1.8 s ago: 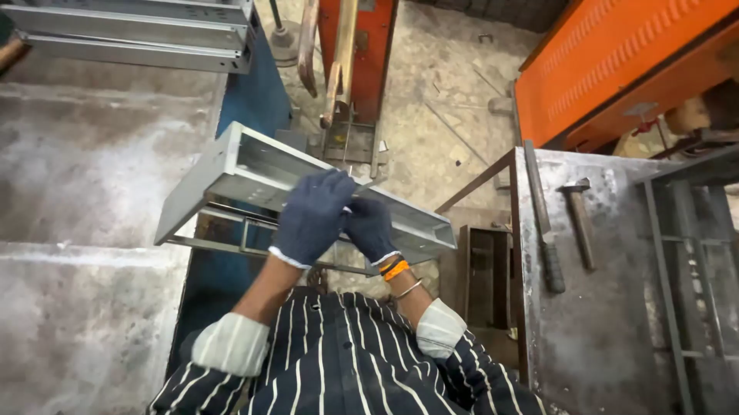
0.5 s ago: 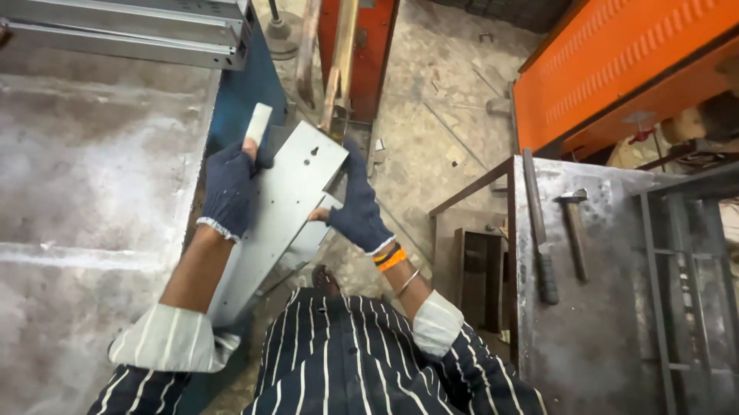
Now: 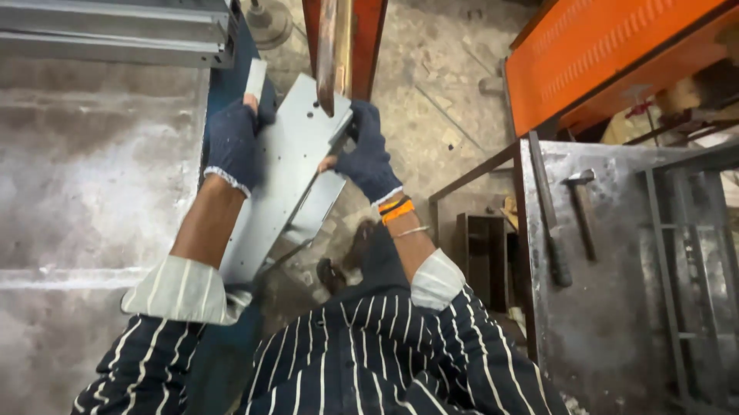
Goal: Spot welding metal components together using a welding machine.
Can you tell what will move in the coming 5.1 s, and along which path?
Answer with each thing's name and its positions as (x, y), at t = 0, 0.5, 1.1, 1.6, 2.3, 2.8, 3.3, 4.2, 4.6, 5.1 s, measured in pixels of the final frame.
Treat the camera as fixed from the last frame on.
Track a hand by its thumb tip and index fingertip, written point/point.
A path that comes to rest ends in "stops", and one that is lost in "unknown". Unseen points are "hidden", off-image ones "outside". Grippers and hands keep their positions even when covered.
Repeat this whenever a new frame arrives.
grey sheet metal frame: (281, 184) (280, 174) (268, 177) (280, 173) (284, 170) (281, 170) (279, 171) (276, 174) (272, 176) (271, 178)
small flat metal strip: (255, 81) (266, 71) (288, 144) (369, 118) (340, 115) (335, 120) (338, 127) (334, 133) stops
left hand: (252, 98)/(268, 119) (257, 87)/(273, 113) (274, 146)/(281, 137) (285, 108)/(284, 87) (286, 107)/(287, 92) (287, 104)/(285, 92) (289, 102)/(287, 89) (282, 105)/(281, 95) (280, 111)/(279, 103) (276, 117)/(275, 110)
right hand: (316, 165)/(348, 103) (317, 161)/(351, 97) (299, 165)/(317, 147) (377, 130)/(375, 123) (348, 110)/(346, 95) (341, 108)/(339, 89) (309, 137)/(344, 95) (302, 135)/(336, 98) (302, 141)/(337, 101) (318, 149)/(326, 106)

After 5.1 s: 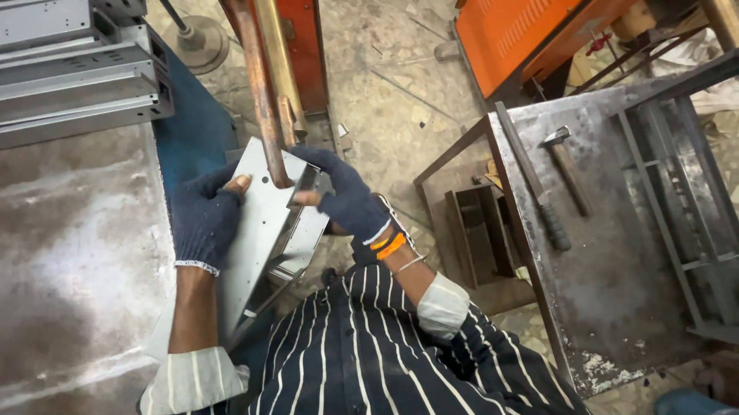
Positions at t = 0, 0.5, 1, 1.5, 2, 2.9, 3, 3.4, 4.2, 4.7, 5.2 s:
grey sheet metal frame: (256, 242) (258, 246) (256, 248) (256, 251) (257, 234) (255, 235) (256, 235) (250, 245) (255, 243) (247, 230) (219, 230)
small flat metal strip: (307, 180) (304, 190) (306, 190) (309, 192) (314, 175) (314, 177) (313, 185) (312, 194) (317, 185) hidden hidden
left hand: (244, 178)/(241, 167) (247, 180)/(245, 167) (247, 181)/(240, 170) (249, 182)/(246, 170) (252, 162)/(252, 155) (254, 163)/(252, 153) (251, 166)/(249, 155) (250, 174)/(247, 163) (253, 169)/(252, 159) (249, 159)/(247, 149) (247, 154)/(242, 148)
right hand: (297, 199)/(293, 152) (307, 171)/(297, 154) (308, 194)/(301, 155) (291, 212)/(306, 157) (294, 192)/(309, 140) (298, 192)/(310, 143) (291, 202)/(307, 150) (289, 213)/(311, 163) (301, 201)/(312, 150) (307, 201)/(312, 146) (310, 223)/(311, 165)

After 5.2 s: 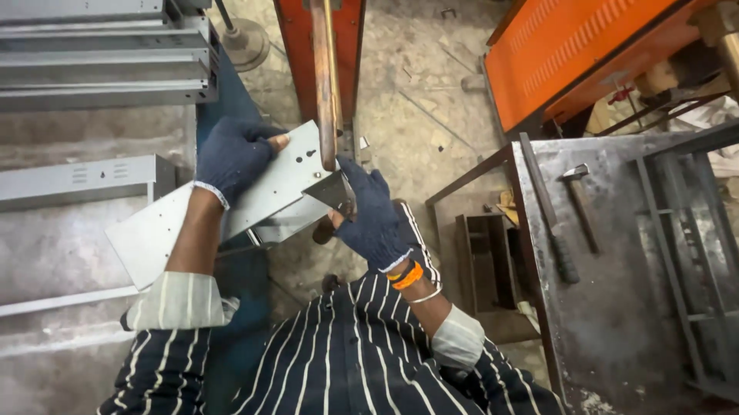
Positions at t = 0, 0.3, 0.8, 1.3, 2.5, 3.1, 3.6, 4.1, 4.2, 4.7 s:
grey sheet metal frame: (248, 207) (255, 212) (271, 257) (314, 307) (506, 289) (709, 313) (697, 276) (696, 270) (702, 269) (725, 268)
small flat metal strip: hidden hidden (368, 225) (430, 236) (440, 186) (495, 217) (520, 225) (533, 226) (532, 231) (514, 232)
left hand: (285, 141)/(280, 136) (280, 145)/(274, 148) (291, 185)/(282, 196) (358, 251)/(352, 241) (454, 191)/(457, 189) (501, 227)/(503, 237) (530, 231)/(528, 242) (539, 233)/(536, 244) (539, 239)/(534, 251) (519, 238)/(515, 251)
right hand: (333, 214)/(343, 159) (337, 214)/(344, 168) (358, 223)/(359, 198) (442, 245)/(446, 239) (530, 318)/(564, 310) (728, 223)/outside (694, 197)/(714, 198) (698, 182)/(718, 184) (706, 180)/(723, 183) (728, 185)/outside

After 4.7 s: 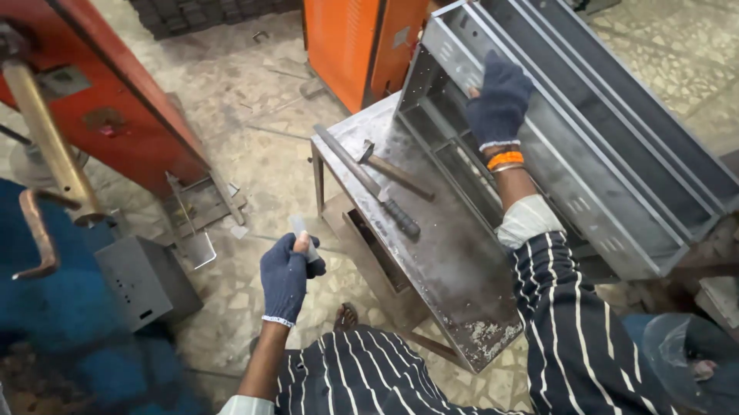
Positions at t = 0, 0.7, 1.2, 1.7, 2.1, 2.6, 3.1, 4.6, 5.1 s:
grey sheet metal frame: (531, 156) (494, 150) stops
long flat metal file: (367, 182) (357, 188) (99, 243) outside (36, 281) (26, 278) (1, 296) outside outside
small flat metal strip: (300, 231) (194, 283) outside outside outside outside outside outside outside
left hand: (303, 235)/(316, 246) (204, 281)/(211, 282) outside outside outside outside outside outside outside
right hand: (471, 91)/(491, 63) (374, 222)/(380, 213) (211, 252)/(197, 225) (71, 279)/(33, 266) (130, 241)/(102, 228) (131, 253)/(104, 231) (104, 266)/(77, 258) (29, 246)/outside (31, 250)/(5, 225)

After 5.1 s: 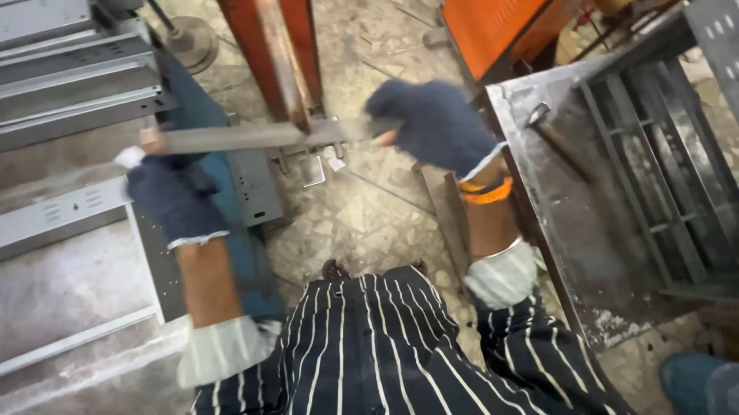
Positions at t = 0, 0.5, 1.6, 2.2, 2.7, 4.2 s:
grey sheet metal frame: (81, 271) (81, 271) (81, 271) (81, 271) (81, 271) (261, 289)
long flat metal file: (289, 135) (448, 209) (537, 158) (543, 168) stops
small flat metal strip: (131, 158) (322, 215) (409, 200) (382, 211) (271, 235) hidden
left hand: (151, 134)/(170, 149) (332, 208)/(342, 216) (424, 199)/(424, 201) (398, 208)/(403, 209) (286, 231)/(295, 230) (380, 218)/(376, 221)
right hand: (376, 135)/(371, 108) (492, 231)/(494, 211) (545, 200)/(554, 196) (468, 170)/(463, 136) (427, 168)/(427, 107) (381, 187)/(361, 183)

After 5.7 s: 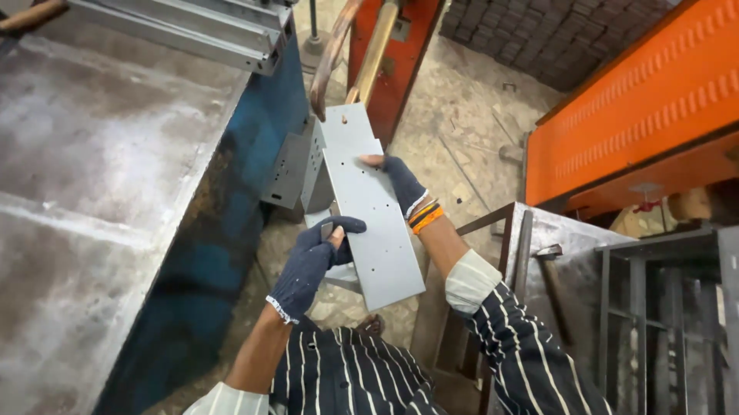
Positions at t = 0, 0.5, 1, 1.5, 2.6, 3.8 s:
small flat metal strip: hidden hidden hidden (319, 117) (335, 120) (328, 118)
left hand: (341, 227)/(360, 229) (332, 227)/(346, 235) (294, 151)/(306, 145) (326, 117)/(331, 107) (348, 120)/(349, 108) (342, 118)/(343, 100)
right hand: (367, 158)/(352, 162) (322, 196)/(371, 127) (333, 189)/(375, 122) (335, 185)/(374, 120) (334, 186)/(374, 121) (334, 189)/(368, 120)

